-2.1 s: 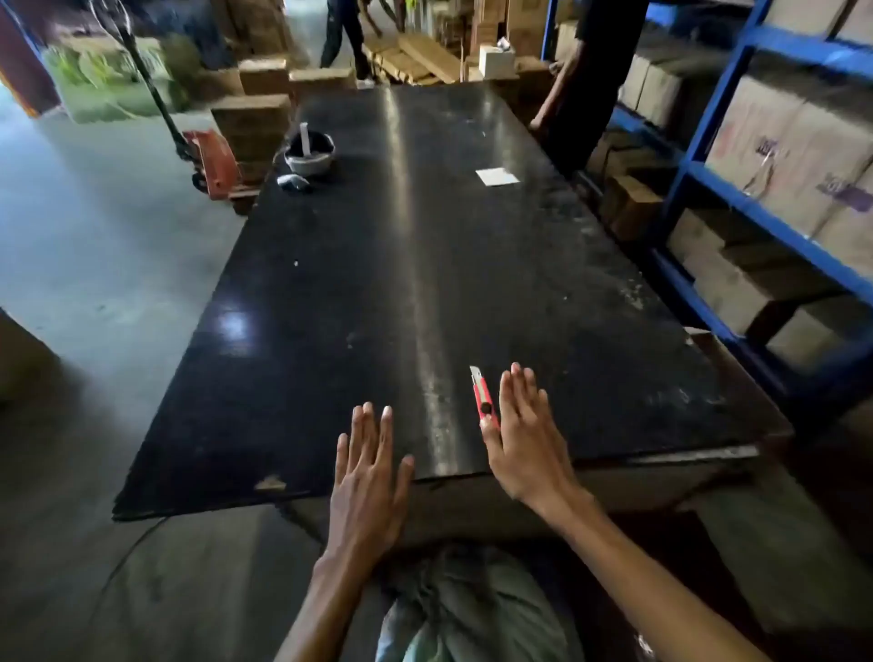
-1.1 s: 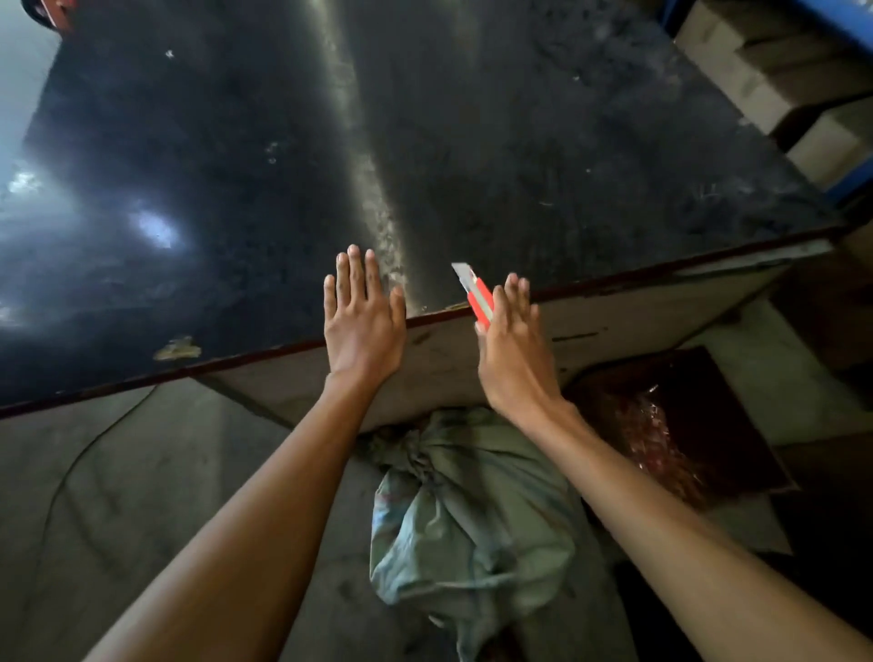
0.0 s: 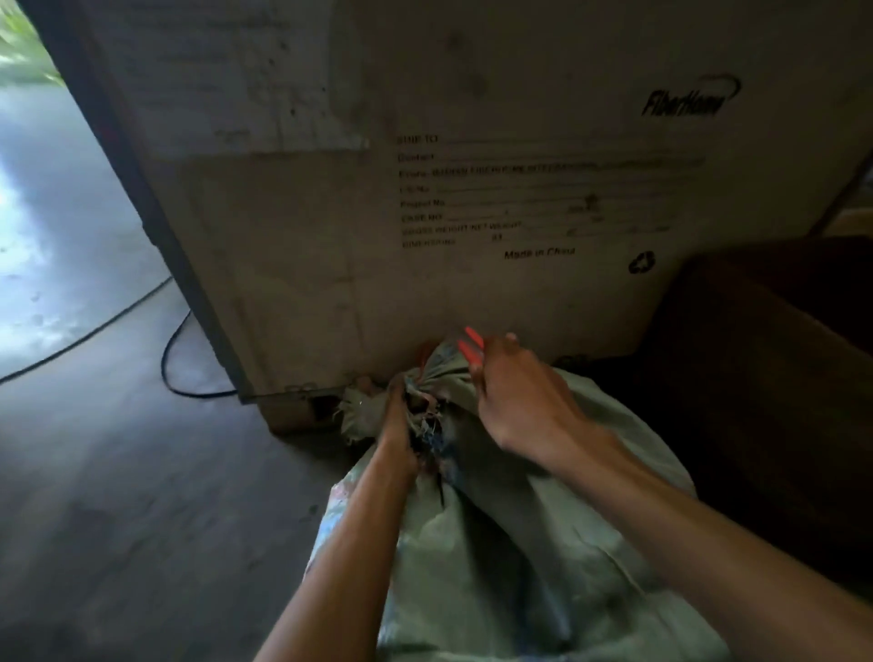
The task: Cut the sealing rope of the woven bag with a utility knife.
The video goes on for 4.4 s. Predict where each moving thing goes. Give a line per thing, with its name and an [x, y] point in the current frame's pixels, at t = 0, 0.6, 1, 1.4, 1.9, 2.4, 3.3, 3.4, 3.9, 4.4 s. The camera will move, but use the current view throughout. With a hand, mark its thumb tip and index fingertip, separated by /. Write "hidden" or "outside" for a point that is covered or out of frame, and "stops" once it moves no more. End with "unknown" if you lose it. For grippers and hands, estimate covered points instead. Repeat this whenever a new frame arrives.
red utility knife: [472, 349] [568, 241] [642, 281] [590, 298] [614, 288] [574, 350] [570, 379] [567, 381] [555, 378] [553, 376]
green striped woven bag: [505, 532] [491, 481] [505, 521] [502, 565] [495, 506] [477, 479] [483, 495] [483, 496] [478, 494] [480, 486]
left hand: [397, 373]/[439, 386] [441, 265]/[477, 261] [441, 271]/[467, 270] unknown
right hand: [480, 365]/[476, 346] [570, 271]/[565, 217] [594, 344]/[640, 238] [501, 386]/[573, 262] [523, 360]/[581, 265] [573, 355]/[555, 320] [566, 408]/[545, 344] [563, 404]/[545, 344] [555, 395]/[552, 342] [563, 396]/[560, 340]

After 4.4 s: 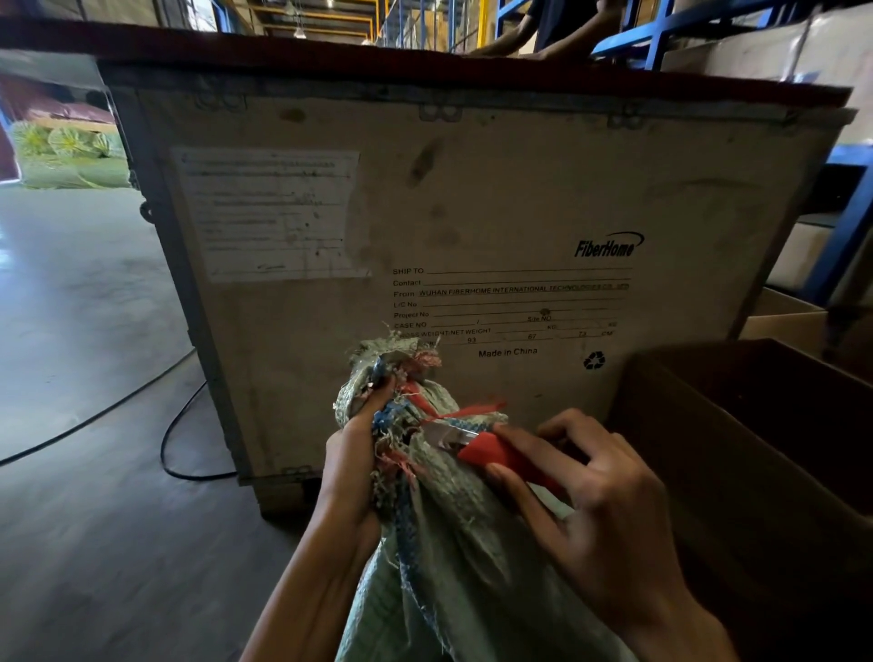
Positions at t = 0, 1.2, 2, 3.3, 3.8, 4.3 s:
red utility knife: [496, 455] [504, 453] [504, 434] hidden [553, 356] [548, 396]
green striped woven bag: [450, 546] [452, 546] [471, 536] hidden hidden [479, 498]
left hand: [403, 390]/[425, 401] [414, 396]/[425, 405] [431, 396]/[449, 409] unknown
right hand: [501, 469]/[504, 428] [498, 465]/[499, 426] [510, 447]/[518, 405] unknown

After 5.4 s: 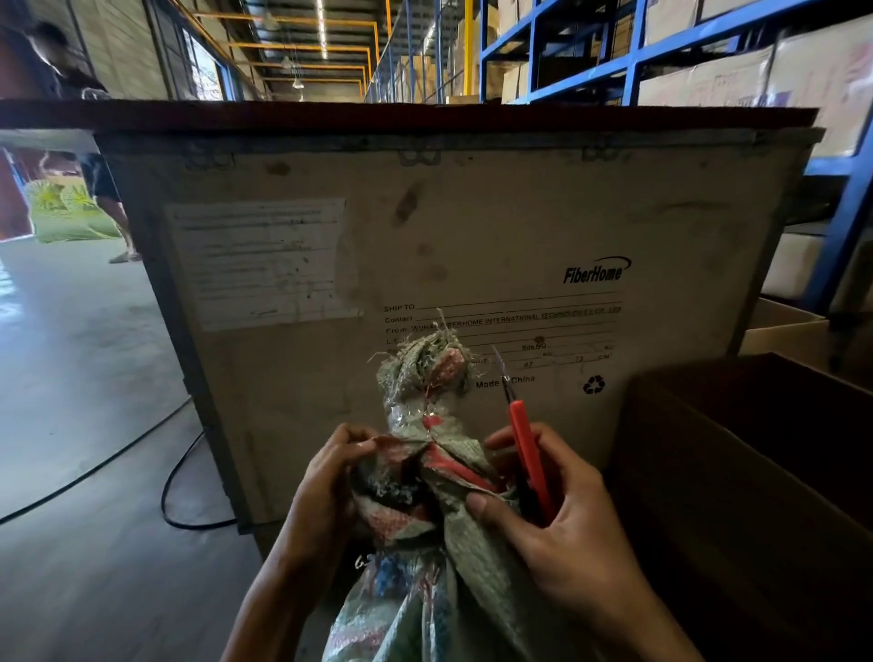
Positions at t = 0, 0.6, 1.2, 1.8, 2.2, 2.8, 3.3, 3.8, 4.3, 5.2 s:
red utility knife: [528, 450] [488, 451] [471, 462] [454, 502] [544, 446] [567, 447] [578, 449] [552, 445] [535, 461] [583, 457]
green striped woven bag: [436, 553] [431, 559] [419, 557] [420, 574] [458, 572] [496, 598] [497, 604] [481, 593] [478, 581] [485, 581]
left hand: [375, 444]/[391, 454] [339, 406]/[401, 427] [345, 406]/[377, 416] [333, 410]/[368, 422] [351, 405]/[384, 411] [469, 450]/[463, 444] [451, 452]/[465, 468] [424, 419]/[433, 443] [442, 454]/[456, 478] [390, 433]/[400, 457]
right hand: [461, 504]/[483, 455] [491, 468]/[478, 460] [469, 478]/[452, 454] [460, 512]/[451, 471] [546, 460]/[531, 452] [507, 465]/[514, 435] [525, 485]/[521, 485] [506, 464]/[511, 453] [484, 497]/[510, 461] [565, 480]/[558, 451]

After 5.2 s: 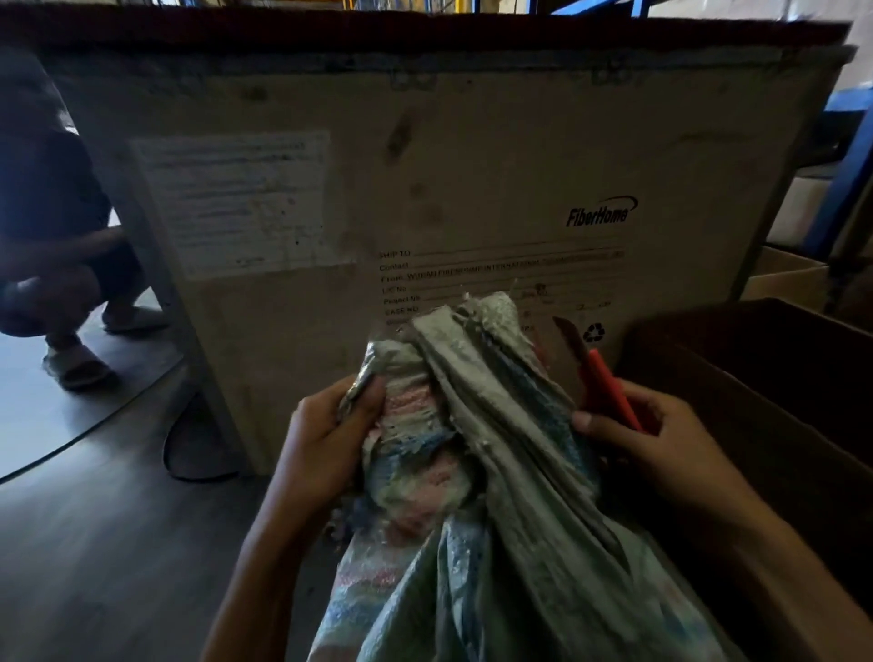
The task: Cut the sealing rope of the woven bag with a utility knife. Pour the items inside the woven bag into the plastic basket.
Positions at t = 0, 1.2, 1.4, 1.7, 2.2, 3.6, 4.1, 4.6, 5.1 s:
red utility knife: [608, 386] [521, 521] [648, 504] outside outside hidden hidden hidden hidden
green striped woven bag: [491, 519] [462, 563] [500, 622] outside outside [563, 621] [590, 596] [577, 614] [591, 631]
left hand: [390, 378]/[401, 403] [458, 408]/[432, 396] [485, 467]/[417, 390] [537, 553]/[527, 451] [516, 562]/[490, 448] [543, 468]/[517, 484] [474, 417]/[454, 451] [454, 407]/[458, 423] [622, 514]/[584, 454]
right hand: [573, 419]/[566, 392] [546, 427]/[491, 478] [650, 496]/[639, 509] outside outside/[728, 631] [597, 426]/[621, 433] [744, 394]/[748, 413] [639, 456]/[626, 444] [684, 400]/[671, 385]

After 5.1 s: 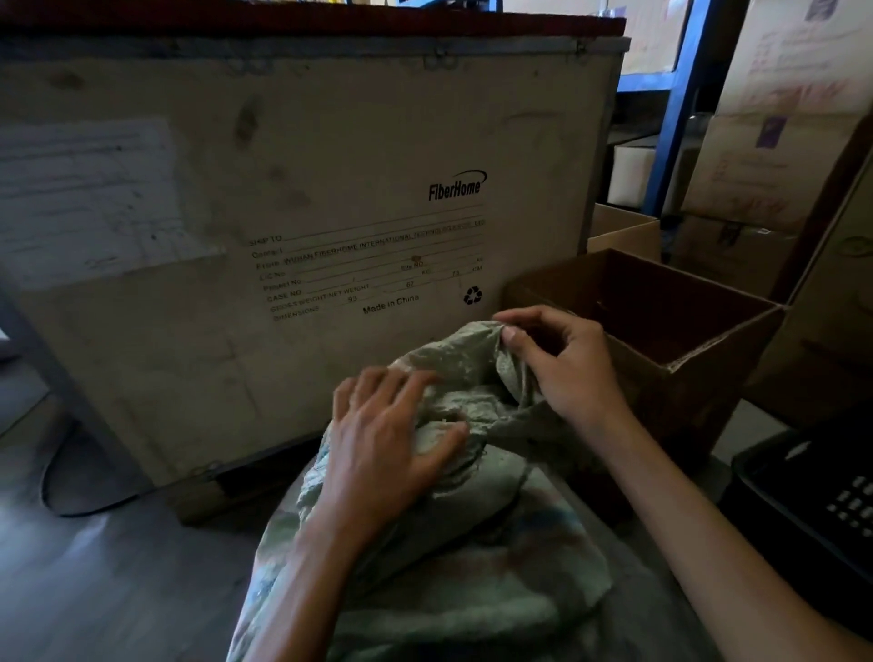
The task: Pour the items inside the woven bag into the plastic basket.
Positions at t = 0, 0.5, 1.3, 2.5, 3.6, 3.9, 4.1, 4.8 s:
green striped woven bag: [450, 519] [434, 499] [390, 486] [379, 468] [406, 495] [411, 469] [423, 472] [429, 477]
left hand: [464, 424]/[440, 387] [402, 382]/[396, 404] [345, 375]/[352, 385] [325, 393]/[306, 355] [269, 376]/[273, 383] [241, 375]/[252, 370] [295, 389]/[304, 382] [375, 392]/[348, 403]
right hand: [506, 328]/[494, 318] [431, 381]/[439, 387] [422, 387]/[446, 368] [421, 394]/[448, 355] [451, 376]/[455, 358] [505, 384]/[496, 351] [489, 411]/[480, 373] [468, 354]/[466, 360]

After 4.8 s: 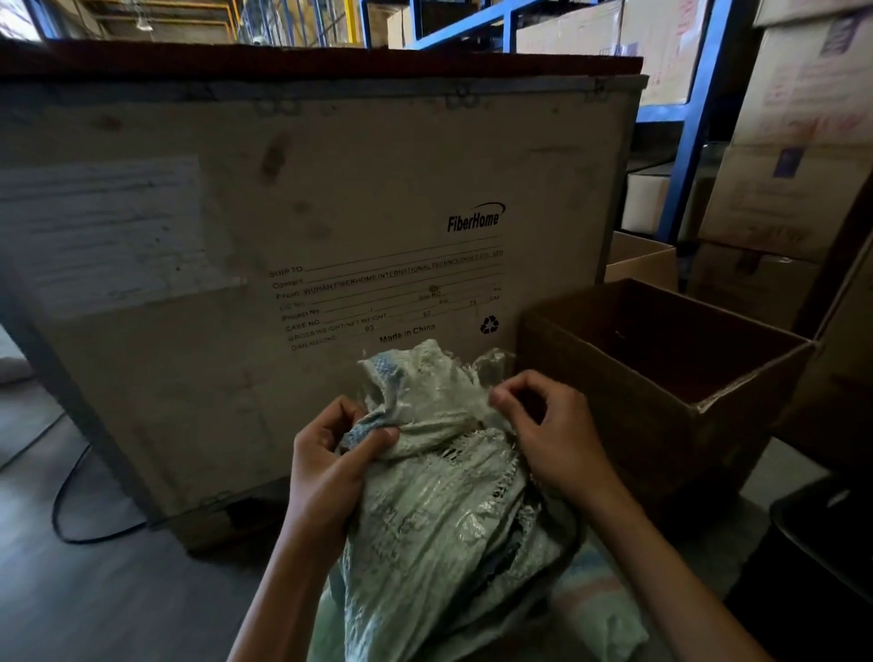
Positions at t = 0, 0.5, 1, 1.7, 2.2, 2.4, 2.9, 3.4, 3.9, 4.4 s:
green striped woven bag: [450, 525] [444, 527] [434, 540] [412, 526] [430, 561] [424, 559] [435, 504] outside hidden hidden
left hand: [395, 432]/[367, 443] [357, 417]/[317, 434] [371, 420]/[363, 410] [260, 394]/[255, 399] [369, 444]/[316, 425] [400, 440]/[367, 409] [413, 408]/[360, 391] outside unknown
right hand: [491, 394]/[488, 400] [548, 371]/[538, 381] [480, 413]/[478, 409] [534, 417]/[517, 423] [503, 403]/[485, 409] [428, 455]/[427, 453] [496, 391]/[515, 411] outside unknown

